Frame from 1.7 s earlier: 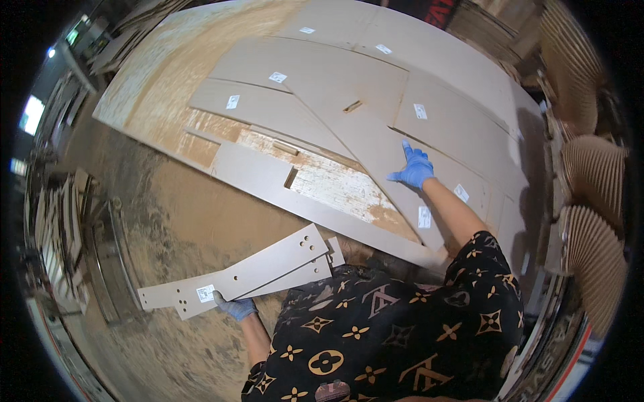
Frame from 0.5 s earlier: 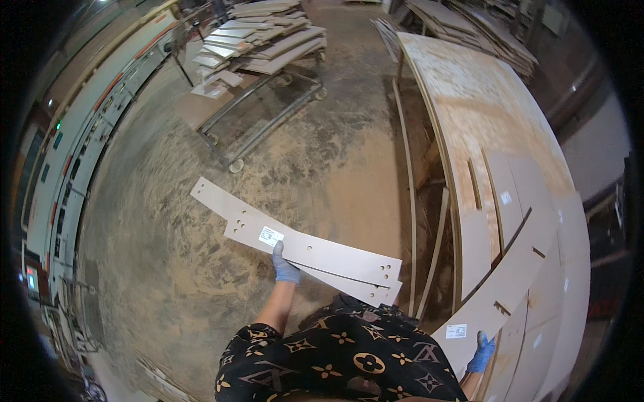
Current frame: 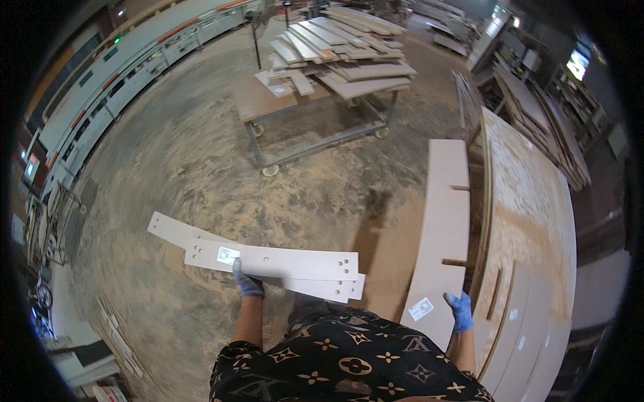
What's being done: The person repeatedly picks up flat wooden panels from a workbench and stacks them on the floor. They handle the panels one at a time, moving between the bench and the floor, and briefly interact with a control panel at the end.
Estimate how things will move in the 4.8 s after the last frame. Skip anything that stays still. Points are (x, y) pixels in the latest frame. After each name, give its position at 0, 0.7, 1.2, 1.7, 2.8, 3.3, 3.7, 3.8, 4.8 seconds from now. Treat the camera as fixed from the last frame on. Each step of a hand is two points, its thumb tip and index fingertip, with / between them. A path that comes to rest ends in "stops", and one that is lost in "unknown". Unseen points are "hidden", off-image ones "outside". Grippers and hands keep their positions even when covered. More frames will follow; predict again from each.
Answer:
bunch of narrow drilled panels: (264, 261) (239, 238) (233, 225) (266, 161) (269, 160) (269, 162) (270, 163) (272, 165) hidden
long panel with two slots: (443, 236) (295, 181) (266, 145) (246, 108) (246, 108) (246, 108) (246, 108) (246, 108) hidden
small labelled panel: (275, 85) (275, 85) (275, 85) (275, 85) (275, 85) (268, 125) (258, 113) (266, 116) hidden
left hand: (235, 260)/(244, 250) (218, 242)/(224, 233) (210, 210)/(217, 205) (253, 150)/(258, 151) (278, 176)/(270, 171) (282, 179)/(276, 168) (284, 182)/(277, 169) (285, 184)/(277, 171) (415, 263)/(422, 260)
right hand: (445, 296)/(447, 288) (317, 194)/(315, 193) (285, 166)/(288, 166) (280, 170)/(285, 169) (288, 169)/(294, 173) (310, 165)/(315, 168) (298, 176)/(303, 164) (306, 168)/(313, 159) (399, 322)/(399, 330)

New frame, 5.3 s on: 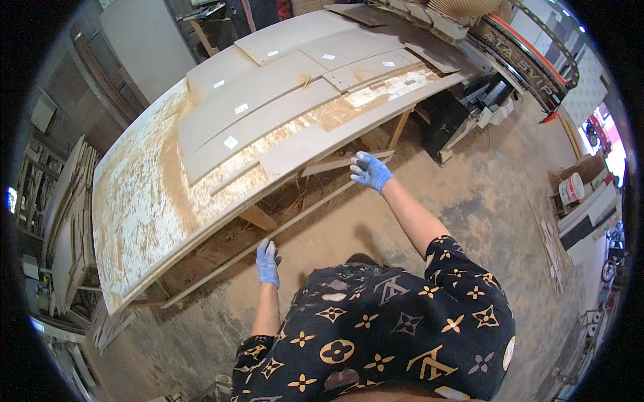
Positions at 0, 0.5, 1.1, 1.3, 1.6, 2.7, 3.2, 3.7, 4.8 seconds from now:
short drilled panel with sawdust patch: (367, 70) (363, 74) (301, 104) (273, 115) (263, 118) (222, 145) (230, 187) (306, 358) outside
long narrow panel: (260, 123) (260, 123) (260, 123) (260, 123) (208, 144) (276, 133) (306, 205) (377, 304) outside
wide rectangular panel: (250, 98) (250, 98) (250, 98) (250, 98) (250, 98) (249, 108) (249, 119) (246, 141) (199, 306)
left hand: (273, 244)/(269, 240) (280, 162)/(277, 164) (272, 144)/(280, 146) (272, 145)/(279, 147) (269, 141)/(275, 141) (249, 154)/(251, 158) (252, 233)/(253, 234) (344, 362)/(331, 357) outside
right hand: (360, 154)/(359, 154) (341, 95)/(341, 100) (311, 122)/(310, 116) (329, 106)/(335, 98) (320, 106)/(325, 106) (302, 102)/(305, 107) (284, 107)/(279, 113) (287, 125)/(285, 130) (253, 257)/(250, 258)

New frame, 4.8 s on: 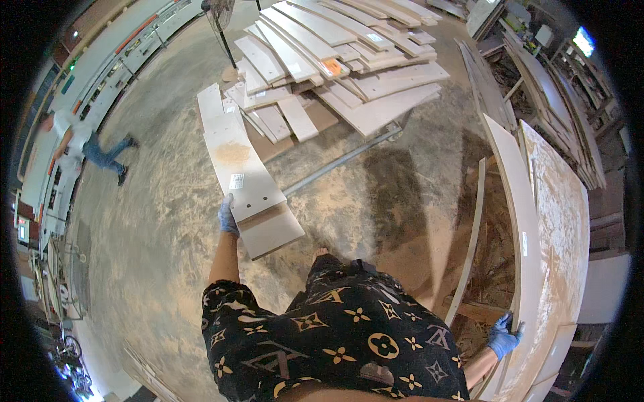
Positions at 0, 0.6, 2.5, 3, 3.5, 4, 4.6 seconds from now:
short drilled panel with sawdust patch: (240, 169) (208, 134) hidden hidden hidden hidden hidden
long narrow panel: (270, 231) (236, 187) hidden hidden hidden hidden hidden
wide rectangular panel: (523, 236) (395, 224) (251, 143) (272, 171) hidden hidden hidden
left hand: (229, 196)/(236, 192) (345, 257)/(359, 240) (243, 164)/(246, 153) (303, 257)/(306, 246) (406, 334)/(410, 327) outside outside
right hand: (523, 323)/(521, 316) (405, 351)/(408, 334) (280, 296)/(276, 290) (301, 373)/(298, 369) outside outside outside

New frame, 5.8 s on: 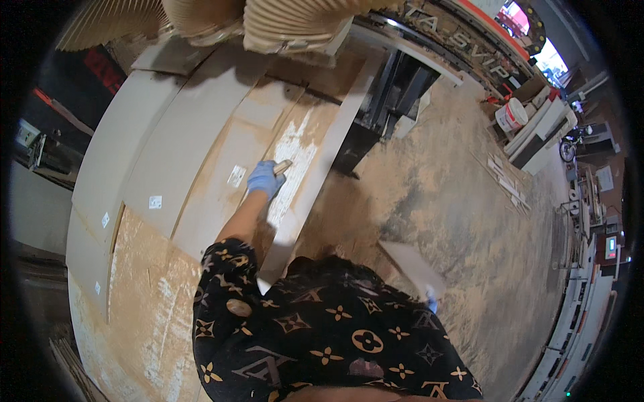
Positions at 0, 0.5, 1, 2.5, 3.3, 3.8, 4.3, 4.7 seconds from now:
small square panel: (413, 269) (396, 299) (397, 292) hidden (524, 201) (529, 209) (535, 266) (540, 293)
small wooden offcut sticks: (281, 167) (254, 102) (309, 117) (529, 142) hidden hidden hidden hidden
left hand: (280, 172)/(271, 164) (244, 129)/(259, 105) (319, 119)/(307, 103) (533, 138)/(527, 146) (538, 118)/(536, 125) (526, 205)/(522, 207) (528, 263)/(521, 261) (533, 287)/(525, 292)
right hand: (433, 289)/(429, 286) (402, 322)/(398, 318) (397, 323)/(394, 318) (494, 252)/(493, 247) (515, 209)/(516, 206) (518, 206)/(516, 206) (530, 253)/(527, 252) (525, 289)/(522, 290)

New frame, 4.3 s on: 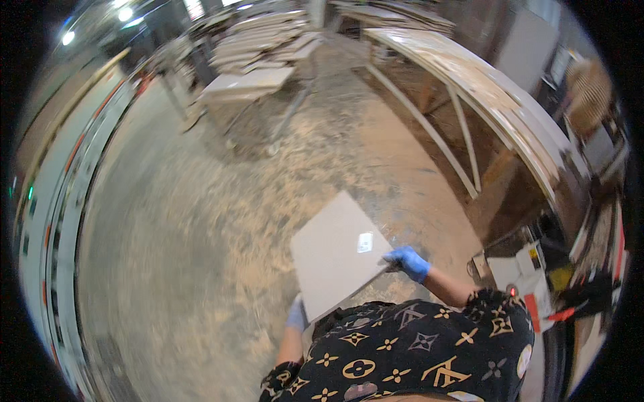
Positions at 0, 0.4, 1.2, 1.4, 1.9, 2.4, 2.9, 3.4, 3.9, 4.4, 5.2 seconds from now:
small square panel: (338, 253) (310, 204) (220, 238) (220, 245) (281, 320) stops
left hand: (301, 290)/(311, 291) (279, 246)/(286, 239) (228, 271)/(224, 262) (236, 273)/(231, 268) (313, 291)/(297, 287) (449, 274)/(448, 266) (503, 268)/(501, 264) (552, 243)/(551, 239) (562, 224)/(559, 217) (564, 223)/(559, 213) (567, 237)/(563, 234)
right hand: (383, 255)/(381, 260) (362, 194)/(356, 199) (404, 265)/(400, 264) (411, 289)/(406, 288) (428, 320)/(424, 321) (498, 316)/(496, 316) (547, 293)/(545, 292) (576, 280)/(576, 281) (593, 272)/(592, 274) (595, 275)/(595, 275) (587, 269)/(584, 269)

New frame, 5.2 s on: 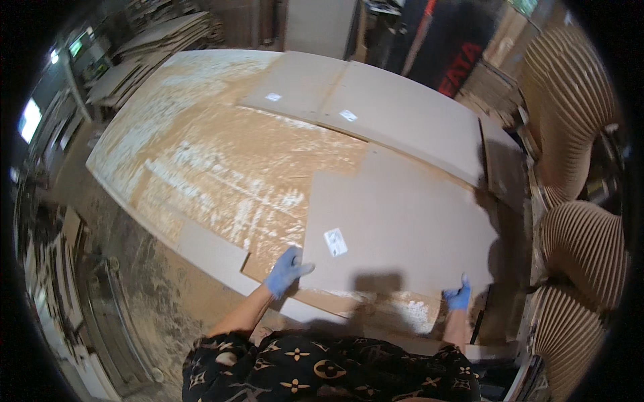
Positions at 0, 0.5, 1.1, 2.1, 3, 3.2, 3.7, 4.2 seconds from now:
large panel with notched corner: (402, 226) (161, 333) outside (97, 394) (93, 389) (89, 387) (78, 375) hidden
left hand: (312, 268)/(306, 257) outside/(170, 387) outside (117, 378)/(119, 375) outside outside (95, 369)/(92, 366) (95, 298)/(95, 290)
right hand: (463, 274)/(456, 271) (253, 285)/(248, 276) (96, 364)/(100, 367) (102, 374)/(107, 371) (103, 366)/(106, 364) (93, 366)/(95, 361) (101, 345)/(104, 337) (120, 316)/(128, 313)

